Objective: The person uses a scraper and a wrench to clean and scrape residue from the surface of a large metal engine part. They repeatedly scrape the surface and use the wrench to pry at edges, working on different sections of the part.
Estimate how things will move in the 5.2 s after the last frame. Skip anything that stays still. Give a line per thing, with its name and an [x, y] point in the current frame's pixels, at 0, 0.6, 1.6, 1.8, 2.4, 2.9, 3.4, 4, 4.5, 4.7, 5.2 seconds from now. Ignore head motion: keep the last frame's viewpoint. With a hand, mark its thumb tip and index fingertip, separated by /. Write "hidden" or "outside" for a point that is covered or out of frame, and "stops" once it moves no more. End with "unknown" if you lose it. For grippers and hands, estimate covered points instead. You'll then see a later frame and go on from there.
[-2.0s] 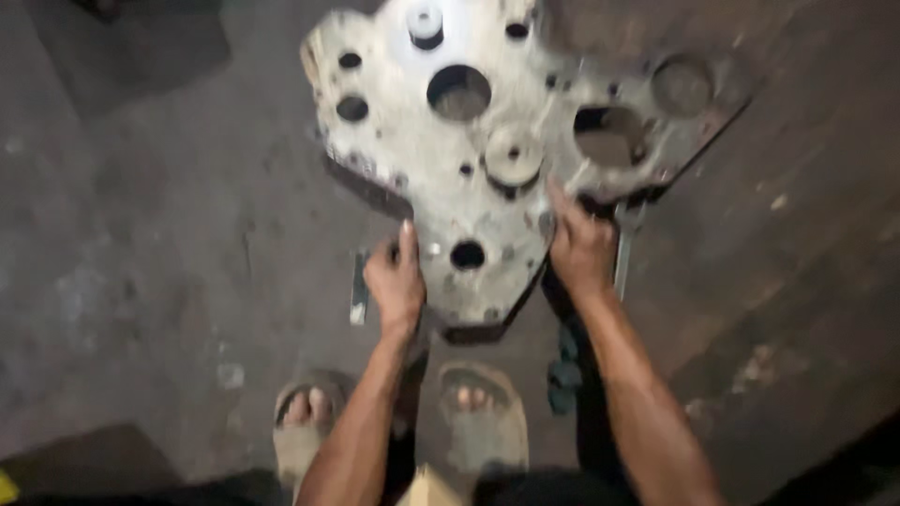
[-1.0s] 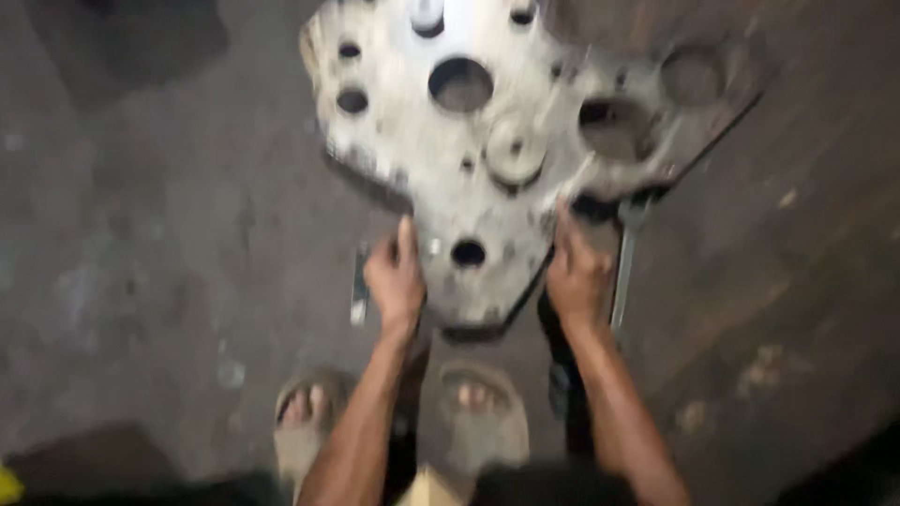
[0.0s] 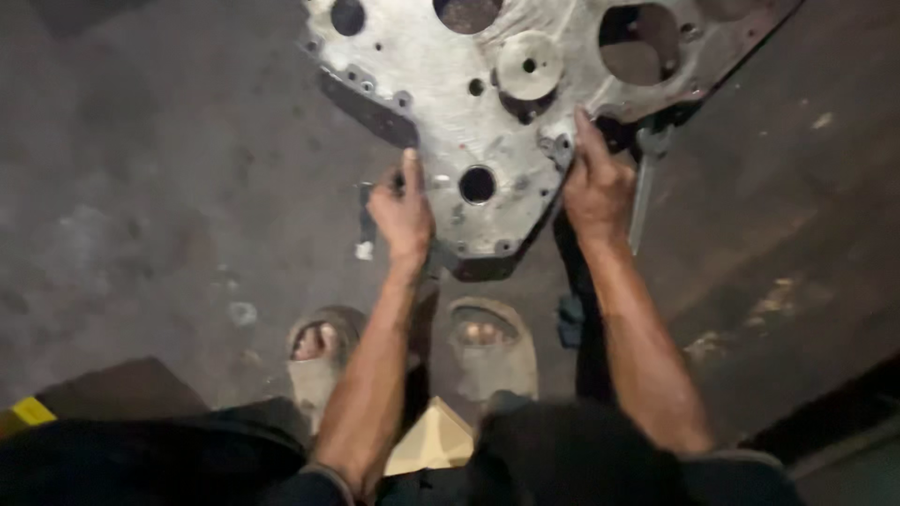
large metal engine plate: [513, 63] [505, 67] [510, 76] [510, 76] [507, 95] [557, 331] [616, 365] [269, 35] [282, 108] [290, 113] [342, 105]
thin dark strip: hidden hidden [799, 361] [747, 347] [772, 340] [670, 356] [759, 364] [811, 110] [618, 244] [605, 248] [564, 247]
left hand: [407, 181]/[409, 206] [402, 180]/[400, 209] [620, 327]/[624, 309] [545, 274]/[544, 235] [477, 300]/[525, 242] [380, 466]/[554, 345] outside/[782, 320] outside [56, 141]/[100, 131] [81, 151]/[127, 139] [157, 150]/[210, 144]
right hand: [568, 179]/[564, 153] [560, 190]/[550, 160] [811, 346]/[791, 320] [780, 336]/[776, 314] [774, 330]/[760, 334] [671, 370]/[659, 361] [773, 358]/[774, 341] [840, 132]/[824, 136] [659, 225]/[641, 231] [628, 231]/[615, 241] [595, 231]/[584, 242]

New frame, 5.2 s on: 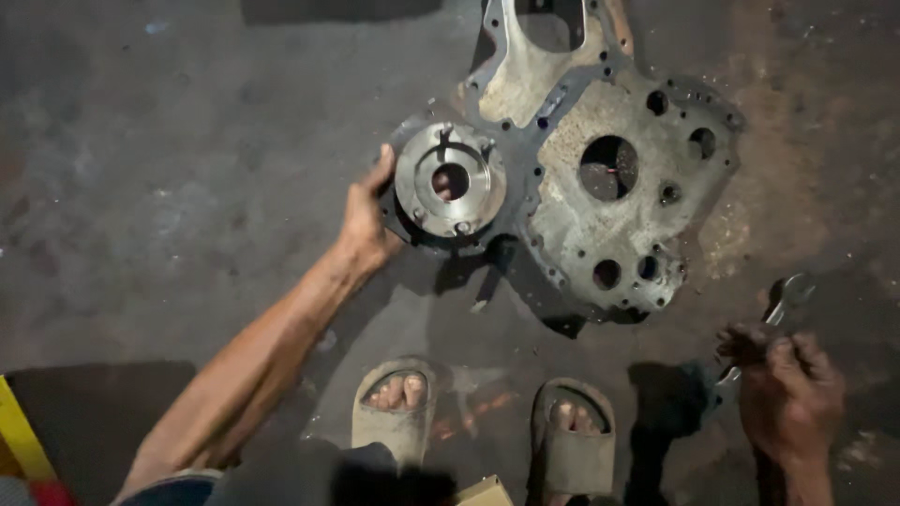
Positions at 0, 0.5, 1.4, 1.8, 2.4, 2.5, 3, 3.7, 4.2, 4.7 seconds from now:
large metal engine plate: [560, 152] [598, 185] stops
flat dark scraper blade: [489, 281] [489, 281] [507, 265] [533, 246] [572, 215] [578, 215] [574, 219] [579, 217] [575, 225] [552, 215]
silver open-ended wrench: [768, 323] [768, 323] [769, 327] [796, 321] [711, 261] [682, 248] [630, 215] [626, 216] [618, 211] [634, 217]
left hand: [385, 144]/[425, 151] [477, 217]/[454, 216] [503, 290]/[489, 271] [541, 266]/[540, 252] [561, 231]/[573, 193] [562, 231]/[574, 194] [554, 233]/[566, 218] [554, 241]/[563, 218] [554, 249]/[568, 229] [565, 225]/[566, 200]
right hand: [789, 339]/[774, 346] [720, 366]/[717, 365] [731, 353]/[771, 363] [775, 355]/[782, 353] [721, 313]/[733, 263] [701, 305]/[703, 251] [651, 266]/[649, 219] [636, 272]/[636, 233] [646, 265]/[644, 232] [658, 277]/[657, 235]

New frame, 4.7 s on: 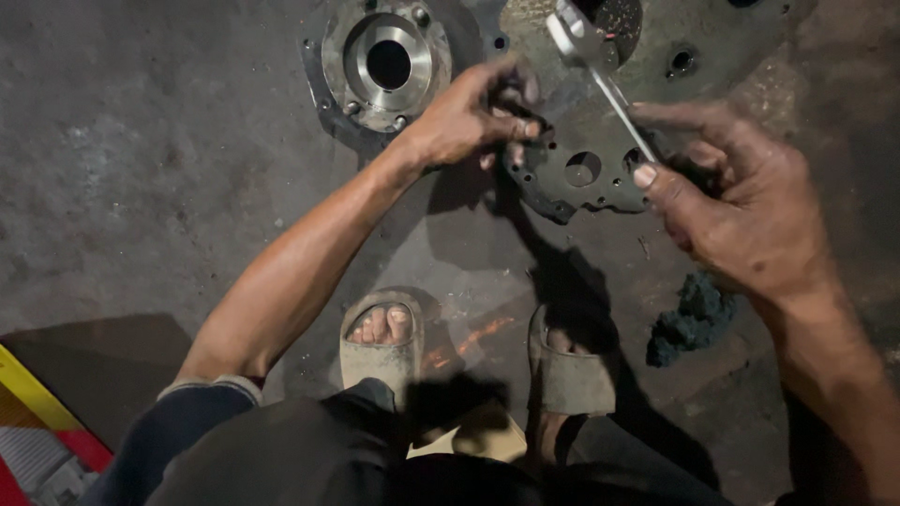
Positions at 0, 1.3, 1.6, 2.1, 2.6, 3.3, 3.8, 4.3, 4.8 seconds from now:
flat dark scraper blade: [520, 112] [549, 118] [545, 128] [536, 139] [543, 127] [548, 138] [556, 126] [518, 150] outside
silver open-ended wrench: [612, 96] [611, 88] [589, 111] [581, 120] [593, 123] [598, 130] [605, 113] [567, 144] [767, 61]
left hand: [535, 123]/[536, 89] [520, 154]/[526, 120] [524, 151]/[535, 115] [521, 150]/[542, 120] [530, 139]/[557, 100] [519, 154]/[536, 128] [520, 149]/[533, 117] [502, 151]/[525, 131] outside
right hand: [639, 175]/[638, 116] [600, 167]/[599, 122] [601, 176]/[602, 150] [607, 186]/[606, 148] [615, 182]/[623, 139] [612, 182]/[615, 152] [628, 185]/[631, 148] [590, 187]/[597, 149] [759, 87]/[765, 50]

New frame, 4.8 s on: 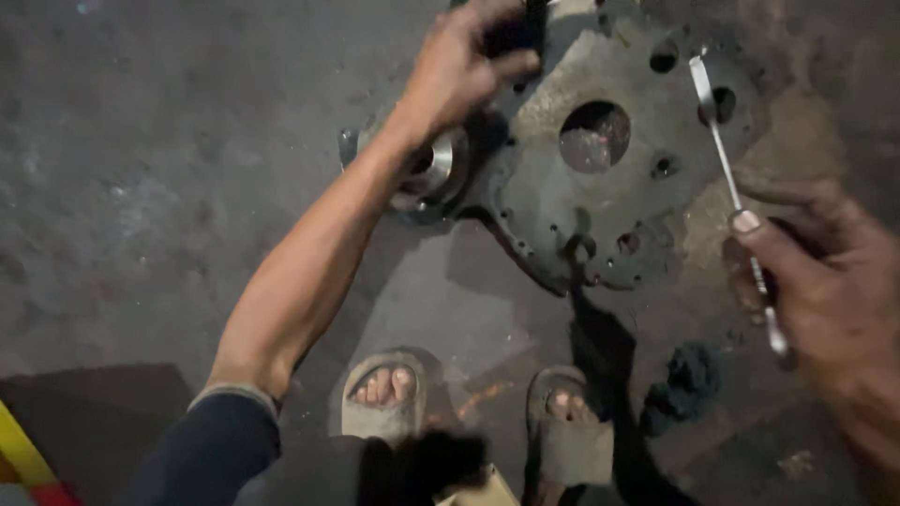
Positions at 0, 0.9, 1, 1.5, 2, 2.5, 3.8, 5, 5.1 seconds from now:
flat dark scraper blade: [532, 31] outside [523, 13] [511, 2] [524, 11] outside [531, 4] [552, 17] [549, 14]
silver open-ended wrench: [733, 194] outside outside outside outside outside outside outside outside
left hand: [531, 76]/[536, 28] [522, 29]/[506, 21] [530, 29]/[509, 22] [522, 37]/[504, 17] [520, 35]/[502, 9] [520, 40]/[501, 34] [533, 40]/[515, 26] [551, 38]/[542, 21] [550, 41]/[543, 23]
right hand: [728, 214]/[730, 184] outside outside outside outside outside outside outside outside

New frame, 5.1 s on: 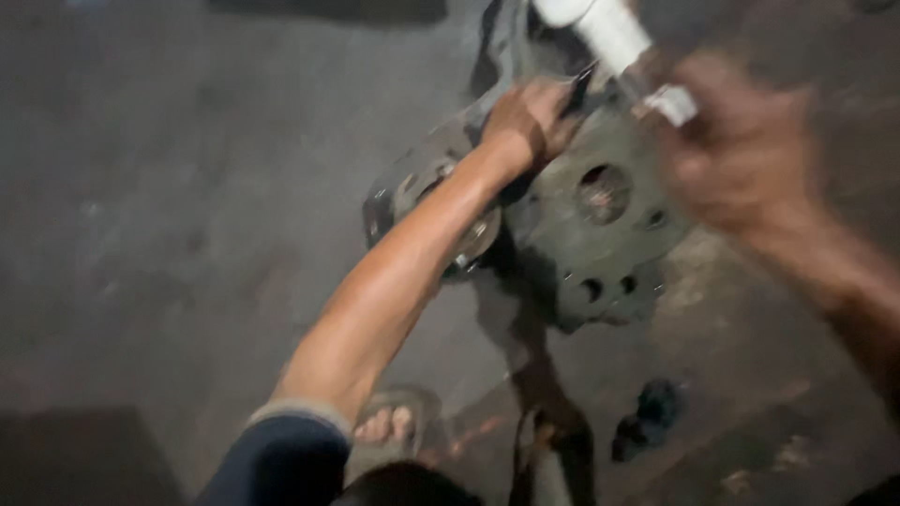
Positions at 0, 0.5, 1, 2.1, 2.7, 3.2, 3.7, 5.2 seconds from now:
flat dark scraper blade: [578, 91] [563, 84] outside outside [623, 31] [601, 53] [597, 63] [581, 81]
silver open-ended wrench: [622, 45] [714, 24] [801, 229] [670, 177] [767, 199] outside outside outside
left hand: [577, 114]/[570, 97] [576, 115]/[558, 96] [483, 64]/[457, 68] [663, 80]/[621, 67] [602, 56]/[619, 23] [571, 72]/[590, 42] [572, 81]/[591, 46] [542, 90]/[584, 65]
right hand: [637, 107]/[637, 76] [733, 81]/[737, 39] [805, 250]/[812, 222] [688, 220]/[686, 194] [767, 231]/[766, 214] [729, 39]/[746, 8] [691, 20]/outside [695, 46]/[700, 26]

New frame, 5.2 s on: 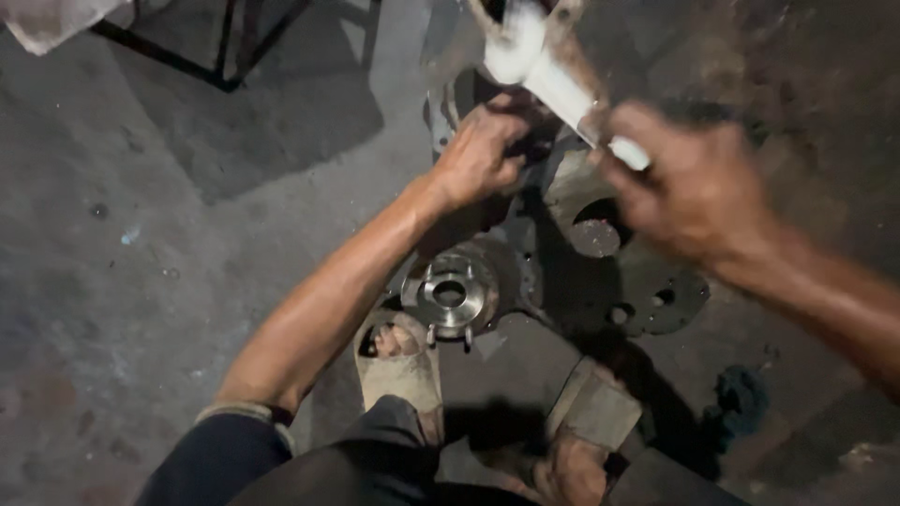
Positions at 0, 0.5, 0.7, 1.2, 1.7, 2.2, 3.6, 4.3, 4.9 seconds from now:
flat dark scraper blade: [540, 135] [549, 132] [547, 142] [545, 121] [538, 136] [541, 138] [549, 142] [537, 164] [534, 166]
silver open-ended wrench: [570, 101] [596, 61] [563, 78] [724, 115] [589, 134] [597, 121] [611, 104] [549, 137] [546, 135]
left hand: [502, 158]/[539, 116] [520, 163]/[543, 123] [518, 170]/[544, 121] [519, 157]/[536, 114] [520, 161]/[540, 108] [517, 161]/[540, 117] [520, 176]/[545, 143] [515, 171]/[539, 137] [536, 175]/[539, 151]
right hand: [616, 147]/[617, 119] [601, 154]/[603, 129] [600, 152]/[603, 126] [661, 216]/[677, 146] [643, 225]/[654, 160] [636, 234]/[649, 166] [598, 209]/[613, 167] [588, 219]/[593, 182] [600, 213]/[605, 175]

